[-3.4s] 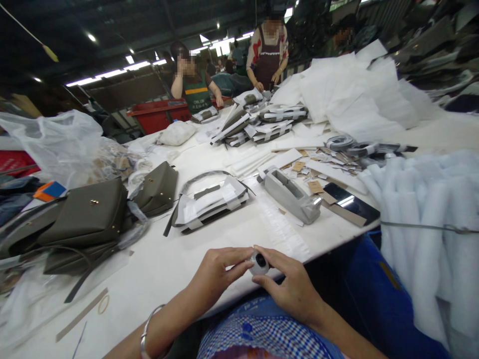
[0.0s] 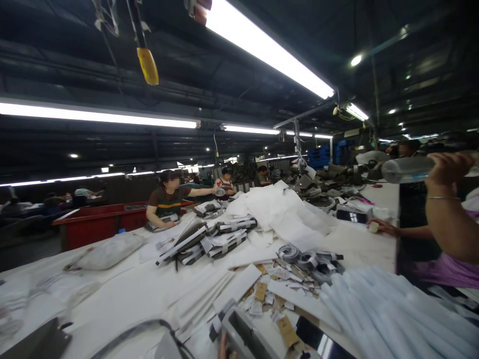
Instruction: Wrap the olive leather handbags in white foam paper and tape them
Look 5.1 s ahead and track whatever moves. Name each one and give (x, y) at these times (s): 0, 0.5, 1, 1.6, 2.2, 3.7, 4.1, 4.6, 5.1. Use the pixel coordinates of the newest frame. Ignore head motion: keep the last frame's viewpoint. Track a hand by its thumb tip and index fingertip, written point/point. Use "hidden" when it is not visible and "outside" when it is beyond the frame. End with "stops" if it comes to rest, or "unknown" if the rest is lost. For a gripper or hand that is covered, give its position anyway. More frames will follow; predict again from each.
small clear tape roll with black core: hidden hidden (280, 328) (251, 323) (257, 334) (256, 339) (255, 335) stops

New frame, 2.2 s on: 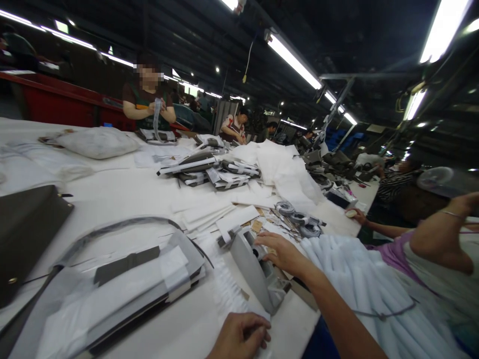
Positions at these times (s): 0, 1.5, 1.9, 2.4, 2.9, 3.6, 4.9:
left hand: (269, 334)/(272, 331) (267, 332)/(271, 333) (268, 331)/(271, 333) (268, 331)/(271, 332) (315, 281)/(315, 277) (268, 332)/(271, 333) (269, 327)/(269, 328)
right hand: (267, 256)/(254, 246) (273, 258)/(257, 248) (271, 257)/(261, 244) (262, 258)/(259, 252) (263, 252)/(263, 256) (273, 261)/(269, 263) (298, 299)/(301, 286)

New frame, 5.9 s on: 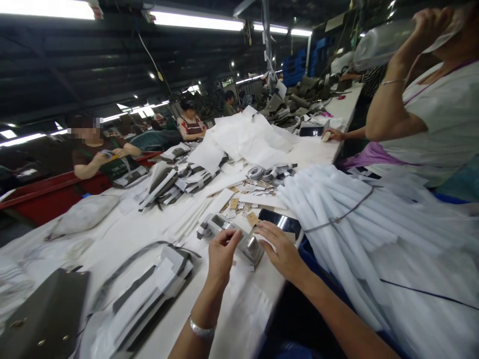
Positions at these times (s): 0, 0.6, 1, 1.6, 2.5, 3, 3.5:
left hand: (240, 231)/(241, 233) (237, 227)/(237, 228) (239, 230)/(239, 230) (237, 232)/(237, 232) (237, 237)/(237, 237) (238, 242)/(239, 242) (240, 242)/(240, 243)
right hand: (261, 240)/(253, 232) (244, 235)/(247, 241) (250, 235)/(249, 236) (247, 237)/(248, 242) (280, 271)/(273, 269) unknown

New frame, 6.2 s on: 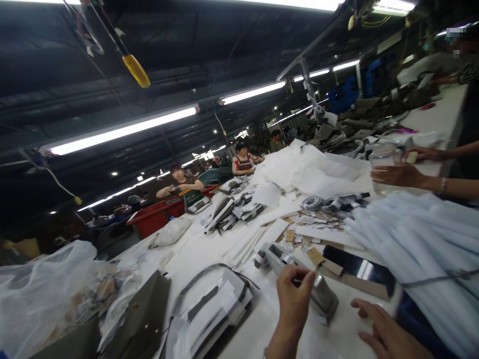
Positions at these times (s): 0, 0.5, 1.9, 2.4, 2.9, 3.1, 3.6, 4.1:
left hand: (311, 275)/(313, 278) (311, 275)/(312, 279) (316, 277)/(317, 283) (316, 282)/(319, 288) (318, 298)/(326, 281) (304, 306)/(309, 295) (288, 342)/(291, 330) (259, 343)/(265, 336)

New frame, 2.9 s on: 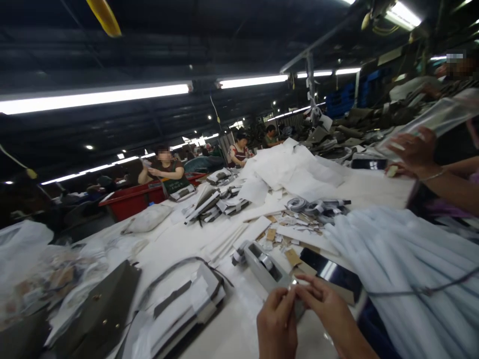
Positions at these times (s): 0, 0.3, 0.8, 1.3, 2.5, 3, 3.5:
olive handbag wrapped in white foam paper: (180, 311) (180, 311) (180, 311) (180, 311) (180, 311) (180, 311) (176, 321)
left hand: (290, 305)/(300, 289) (276, 314)/(282, 302) (254, 350)/(259, 338) (224, 350)/(232, 339) unknown
right hand: (295, 286)/(293, 278) (295, 286)/(297, 279) (301, 293)/(305, 282) (303, 300)/(307, 287) unknown

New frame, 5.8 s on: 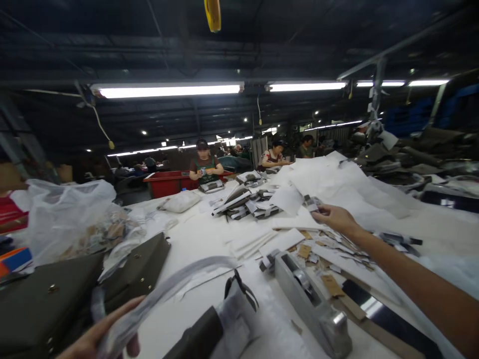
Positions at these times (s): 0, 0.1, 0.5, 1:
coiled wrapped shoulder strap: (312, 205) (299, 213) outside outside
right hand: (316, 215)/(317, 212) (302, 223)/(300, 221) outside outside

